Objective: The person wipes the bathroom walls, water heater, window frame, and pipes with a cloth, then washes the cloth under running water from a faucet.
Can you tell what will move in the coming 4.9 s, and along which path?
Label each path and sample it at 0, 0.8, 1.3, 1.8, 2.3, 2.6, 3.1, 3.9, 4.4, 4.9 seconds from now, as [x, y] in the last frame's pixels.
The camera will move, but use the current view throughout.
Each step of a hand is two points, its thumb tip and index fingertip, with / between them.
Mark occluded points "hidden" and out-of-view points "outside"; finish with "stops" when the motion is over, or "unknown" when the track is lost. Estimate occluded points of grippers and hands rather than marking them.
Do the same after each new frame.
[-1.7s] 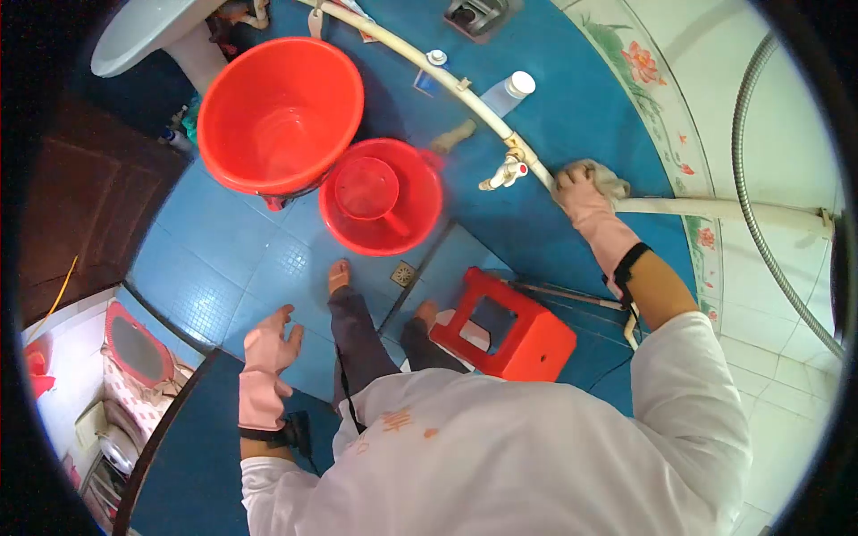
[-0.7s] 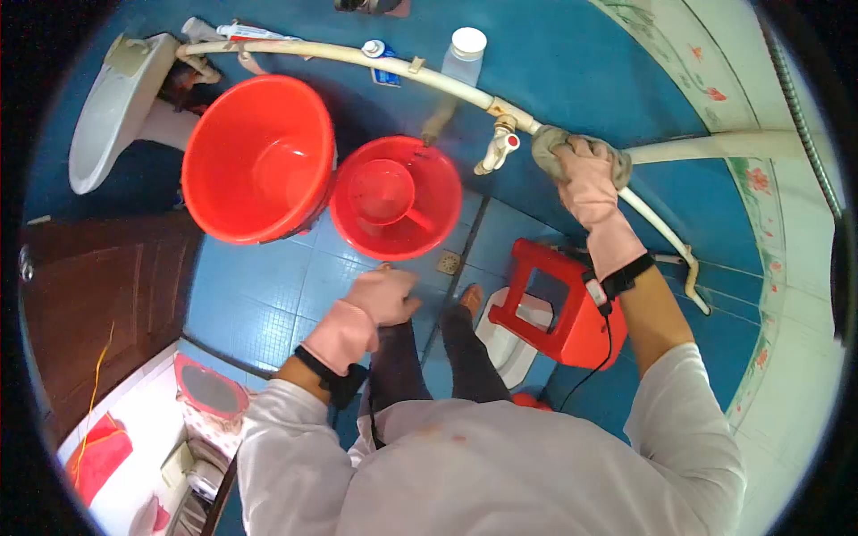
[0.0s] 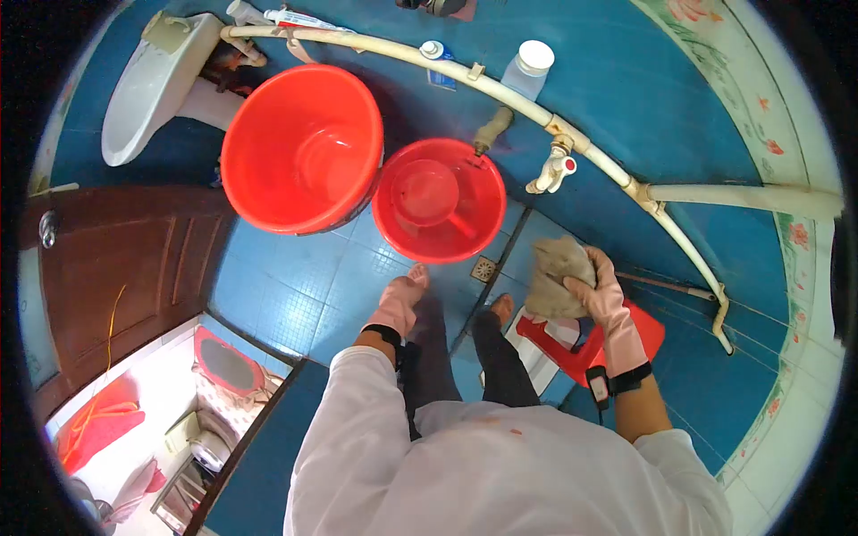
grey cleaning cloth: [558, 277] [542, 220] [543, 222] [541, 241] [550, 244] [547, 238] [483, 220] [493, 215] [503, 214] [501, 217]
red plastic basin with dipper: [438, 201] [438, 201] [441, 205] [444, 238] [437, 274] [436, 275] [423, 274] [416, 274] stops
left hand: [423, 276]/[415, 284] [426, 258]/[417, 268] [426, 251]/[418, 243] [420, 284]/[414, 275] [391, 309]/[387, 299] [388, 307]/[387, 299] [365, 292]/[365, 286] [475, 208]/[489, 197] [494, 201]/[493, 193] [490, 205]/[493, 198]
right hand: [565, 283]/[586, 246] [559, 229]/[547, 179] [554, 230]/[555, 180] [540, 244]/[546, 205] [545, 245]/[557, 205] [552, 247]/[570, 206] [502, 207]/[489, 202] [509, 202]/[499, 195] [554, 205]/[565, 193] [564, 213]/[571, 208]

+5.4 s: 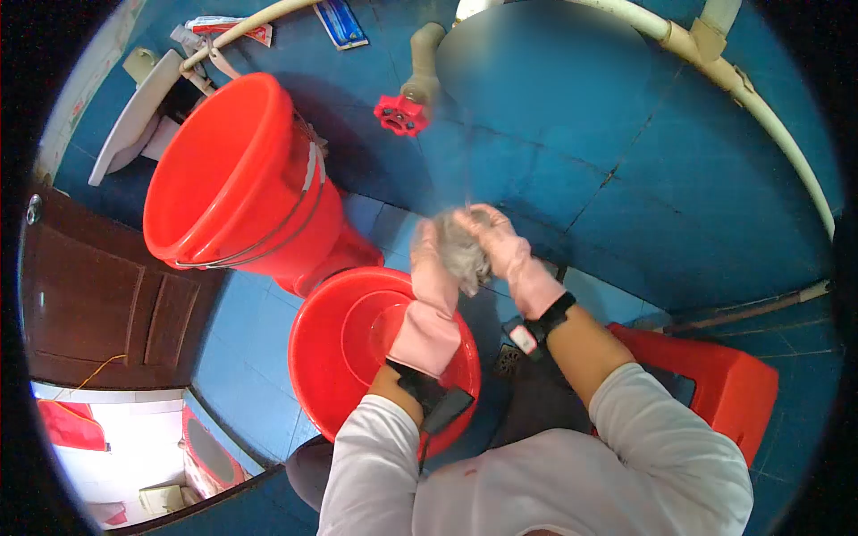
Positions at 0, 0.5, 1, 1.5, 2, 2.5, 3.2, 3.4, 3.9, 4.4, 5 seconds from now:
grey cleaning cloth: [461, 251] [463, 251] [454, 247] [470, 238] [476, 240] [468, 239] [475, 249] [486, 231] [466, 237] [459, 240] [479, 224]
left hand: [440, 229]/[439, 219] [464, 241]/[452, 223] [437, 238]/[440, 227] [464, 251]/[450, 225] [463, 236]/[457, 227] [430, 212]/[472, 203] [457, 216]/[458, 220] [452, 215]/[462, 224] [449, 210]/[444, 196] [412, 208]/[428, 209] [491, 255]/[481, 232]
right hand: [458, 218]/[458, 215] [453, 215]/[462, 216] [440, 234]/[451, 238] [467, 203]/[472, 192] [460, 208]/[469, 207] [460, 273]/[448, 220] [460, 202]/[461, 197] [497, 204]/[493, 190] [504, 233]/[504, 227] [504, 218]/[485, 220] [487, 192]/[504, 187]

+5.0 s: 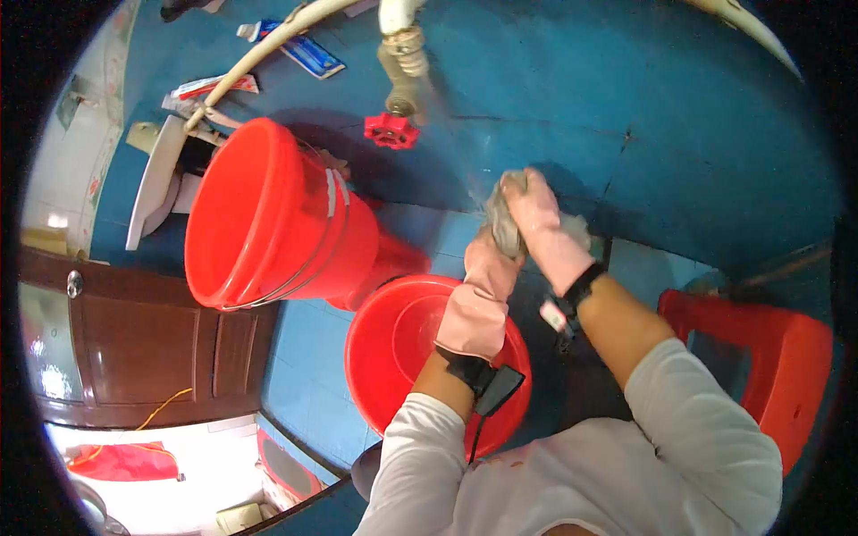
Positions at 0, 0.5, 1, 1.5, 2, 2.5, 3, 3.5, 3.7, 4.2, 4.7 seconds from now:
grey cleaning cloth: [505, 214] [493, 219] [507, 231] [507, 224] [496, 238] [493, 238] [488, 224] [491, 215] [497, 212] [491, 227] [487, 205]
left hand: [523, 243]/[509, 222] [481, 219]/[463, 198] [479, 214]/[479, 206] [490, 216]/[487, 201] [502, 242]/[508, 228] [458, 215]/[493, 204] [494, 209]/[500, 198] [466, 198]/[478, 197] [471, 197]/[486, 191] [484, 203]/[494, 196] [471, 190]/[470, 184]
right hand: [506, 180]/[524, 170] [513, 197]/[513, 198] [511, 184]/[506, 197] [521, 188]/[510, 195] [477, 214]/[489, 204] [483, 238]/[479, 209] [478, 243]/[474, 218] [492, 178]/[484, 193] [500, 184]/[493, 195] [478, 248]/[468, 206] [501, 180]/[491, 182]

